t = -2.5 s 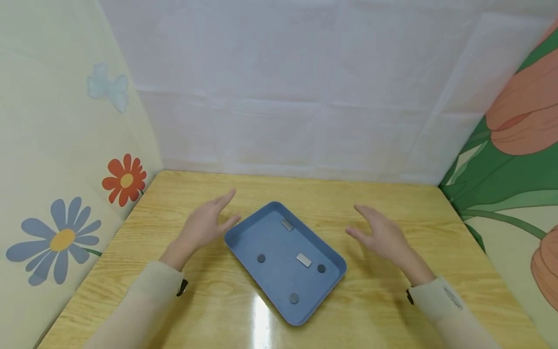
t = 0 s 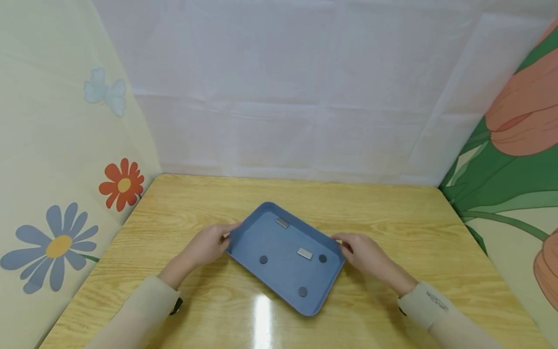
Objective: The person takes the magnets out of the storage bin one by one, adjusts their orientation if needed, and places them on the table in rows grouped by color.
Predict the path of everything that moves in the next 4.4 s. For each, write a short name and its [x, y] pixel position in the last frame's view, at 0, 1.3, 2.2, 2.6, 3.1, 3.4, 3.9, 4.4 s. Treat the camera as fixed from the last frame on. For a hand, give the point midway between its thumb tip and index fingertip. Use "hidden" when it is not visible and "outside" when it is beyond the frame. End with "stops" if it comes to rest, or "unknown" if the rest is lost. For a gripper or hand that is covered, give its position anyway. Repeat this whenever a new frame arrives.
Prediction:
blue plastic tray: [286, 257] [283, 250] [275, 241] [273, 236] [269, 233] [268, 231] stops
silver rectangular magnet: [305, 254] [303, 245] [294, 233] [291, 229] [287, 225] [285, 222] stops
silver rectangular magnet: [282, 223] [276, 219] [265, 213] [261, 211] [256, 210] [253, 209] stops
black round magnet: [263, 259] [263, 256] [258, 251] [258, 247] [254, 246] stops
left hand: [226, 231] [223, 233] [214, 233] [213, 233] [208, 234] [207, 233] [207, 232] [214, 226]
right hand: [327, 243] [322, 230] [310, 216] [306, 211] [299, 205] [297, 202] stops

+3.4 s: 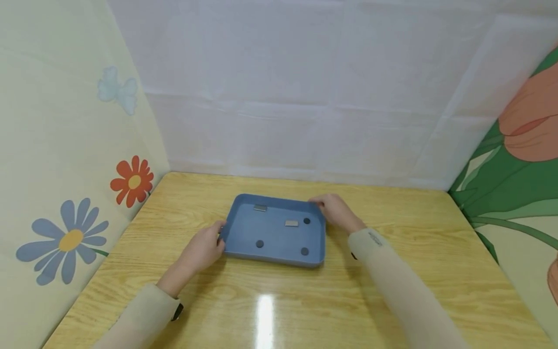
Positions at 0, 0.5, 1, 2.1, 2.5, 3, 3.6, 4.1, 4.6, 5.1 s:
silver rectangular magnet: [291, 223] [290, 221] [290, 221] [290, 221] [290, 221] [289, 221] [290, 221] [297, 211] [312, 207] [330, 207]
left hand: [214, 231] [213, 231] [221, 225] [229, 232] stops
right hand: [303, 203] [301, 200] [301, 200] [288, 213] [283, 220] [283, 223] [285, 223] [292, 214] [306, 211] [325, 210]

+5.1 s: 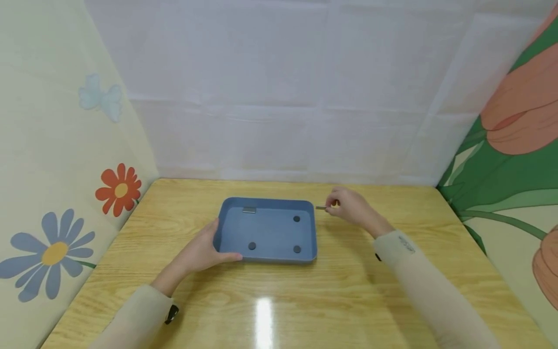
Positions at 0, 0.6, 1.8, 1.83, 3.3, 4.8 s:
silver rectangular magnet: [322, 207] [334, 212] [331, 219] stops
right hand: [317, 210] [328, 214] [324, 222] [324, 222] [310, 207] [248, 213]

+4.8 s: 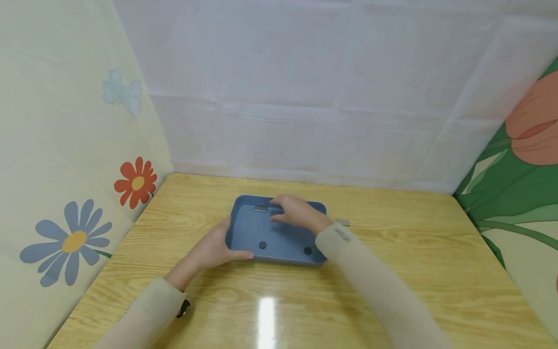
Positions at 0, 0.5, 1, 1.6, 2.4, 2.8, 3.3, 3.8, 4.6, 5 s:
silver rectangular magnet: [260, 208] [260, 208] [261, 209] [266, 216] [278, 222] [278, 221] [279, 222] [279, 220] [300, 203] [319, 203]
right hand: [260, 211] [255, 218] [254, 221] [261, 227] [273, 222] [270, 222] [271, 226] [272, 225] [293, 207] [311, 207]

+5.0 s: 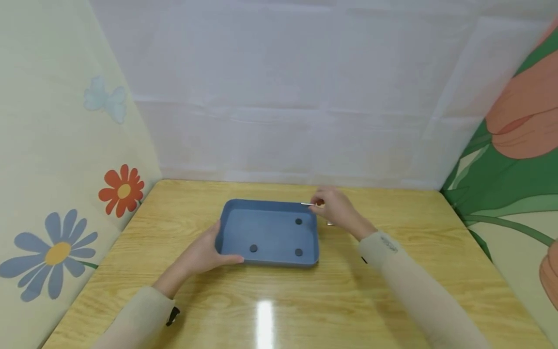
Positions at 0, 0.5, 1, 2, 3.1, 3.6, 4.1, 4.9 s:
silver rectangular magnet: [308, 204] [327, 205] [345, 208] [366, 225] stops
right hand: [301, 208] [321, 209] [338, 211] [358, 226] [357, 225] [344, 209] [322, 209] [278, 215]

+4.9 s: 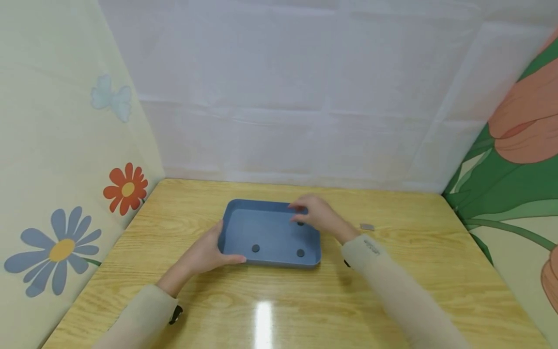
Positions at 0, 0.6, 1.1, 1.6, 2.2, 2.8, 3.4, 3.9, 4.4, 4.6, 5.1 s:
black round magnet: [255, 248] [255, 248] [255, 248] [255, 248] [257, 245] [271, 229] [299, 222] [328, 219] [337, 225] [337, 230] [336, 241]
right hand: [280, 215] [258, 229] [248, 243] [245, 249] [246, 246] [262, 232] [290, 225] [318, 221] [329, 227] [329, 234] [327, 243]

